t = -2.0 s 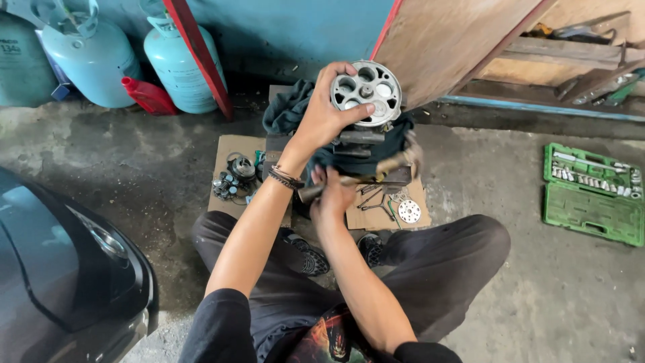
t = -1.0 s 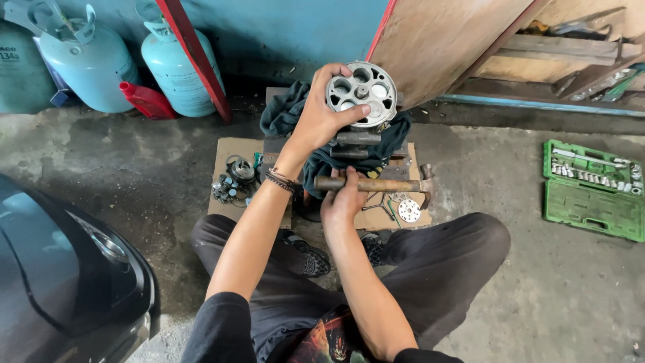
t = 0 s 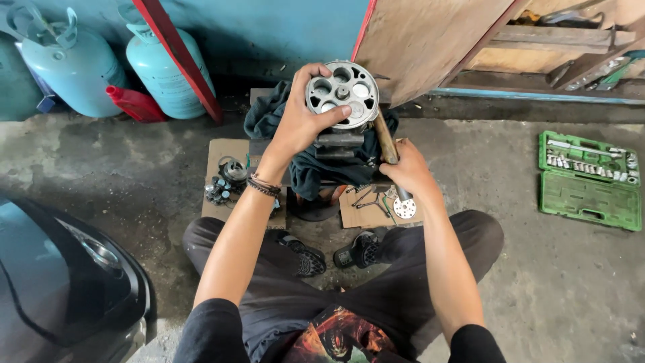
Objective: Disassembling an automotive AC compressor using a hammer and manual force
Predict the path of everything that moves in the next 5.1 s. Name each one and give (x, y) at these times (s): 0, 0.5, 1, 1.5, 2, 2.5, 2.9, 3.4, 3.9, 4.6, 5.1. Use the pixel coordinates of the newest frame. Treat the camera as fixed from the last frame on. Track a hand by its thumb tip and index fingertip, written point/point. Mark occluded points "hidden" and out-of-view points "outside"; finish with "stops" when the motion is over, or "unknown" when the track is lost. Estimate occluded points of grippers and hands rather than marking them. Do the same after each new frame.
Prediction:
wooden-handled claw hammer: (387, 146) (380, 141) (388, 161) stops
dark teal cloth with yellow print: (324, 169) (324, 169) (324, 169) (324, 169) (312, 163) (308, 156) (324, 161) (333, 168) (319, 167) (335, 171) (347, 167)
left hand: (348, 113)/(329, 75) (346, 114)/(329, 78) (344, 114)/(326, 78) (325, 92)/(330, 74) (272, 131)/(266, 109) (336, 191)/(321, 181) (355, 180)/(345, 178) (352, 203)/(359, 190) (369, 173)/(361, 150) (323, 196)/(330, 182) (331, 165)/(294, 139)
right hand: (384, 167)/(386, 157) (375, 168)/(389, 157) (375, 173)/(401, 154) (332, 151)/(331, 69) (337, 148)/(335, 72) (336, 147)/(337, 72) (335, 146)/(336, 71) (331, 147)/(334, 71) (330, 149)/(333, 71) (328, 151)/(332, 73) (329, 154)/(332, 77)

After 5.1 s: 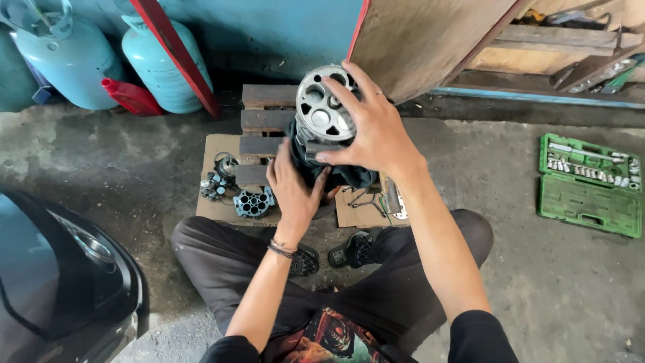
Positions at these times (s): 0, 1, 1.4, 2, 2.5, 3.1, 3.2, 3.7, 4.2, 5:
metal AC compressor body: (326, 115) (334, 118) (332, 113) (328, 110) (331, 104) (333, 104) (335, 105) (370, 85) stops
left hand: (326, 169)/(288, 141) (337, 182)/(307, 120) (336, 182)/(311, 113) (334, 174)/(308, 117) (337, 169)/(306, 116) (323, 154)/(285, 100) (310, 131)/(286, 90) (287, 90)/(291, 60) (298, 187)/(312, 185) (366, 240)/(362, 233)
right hand: (323, 159)/(326, 81) (343, 165)/(332, 83) (342, 160)/(329, 94) (335, 158)/(325, 91) (337, 150)/(328, 83) (338, 108)/(340, 50) (344, 100)/(342, 56) (385, 69)/(371, 50) (497, 138)/(486, 138) (404, 216)/(405, 220)

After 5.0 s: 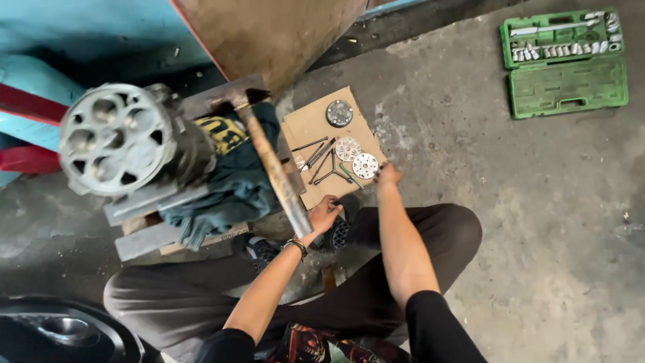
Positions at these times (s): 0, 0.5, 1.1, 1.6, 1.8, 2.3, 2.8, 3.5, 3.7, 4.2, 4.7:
round perforated metal valve plate: (348, 149) (348, 149) (348, 149) (356, 150) (355, 157) (354, 156) (347, 161) (445, 102) (435, 149) (93, 324) (92, 291)
left hand: (342, 207)/(338, 200) (332, 202)/(329, 197) (331, 203)/(334, 204) (325, 209)/(328, 208) (326, 208)/(329, 207) (318, 224)/(320, 224) (316, 223)/(318, 222) (306, 240)/(304, 232) (282, 249)/(294, 248) (198, 255)/(203, 234) (172, 243)/(168, 207)
right hand: (384, 161)/(387, 164) (361, 187)/(363, 193) (351, 180)/(354, 172) (353, 175)/(352, 167) (352, 181)/(355, 164) (349, 180)/(366, 161) (354, 169)/(357, 171) (464, 111)/(469, 109) (474, 154)/(477, 142) (242, 222)/(241, 211) (251, 200)/(247, 191)

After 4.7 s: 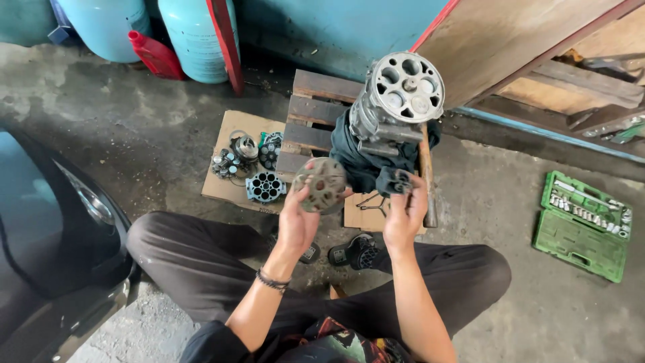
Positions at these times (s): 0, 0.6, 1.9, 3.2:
round perforated metal valve plate: (321, 185) (352, 167) (340, 164) (335, 167)
left hand: (311, 187)/(316, 159) (319, 166)/(346, 156) (314, 168)/(341, 153) (306, 165)/(333, 158)
right hand: (399, 187)/(391, 180) (341, 205)/(342, 174) (326, 220)/(334, 171) (325, 222)/(324, 178)

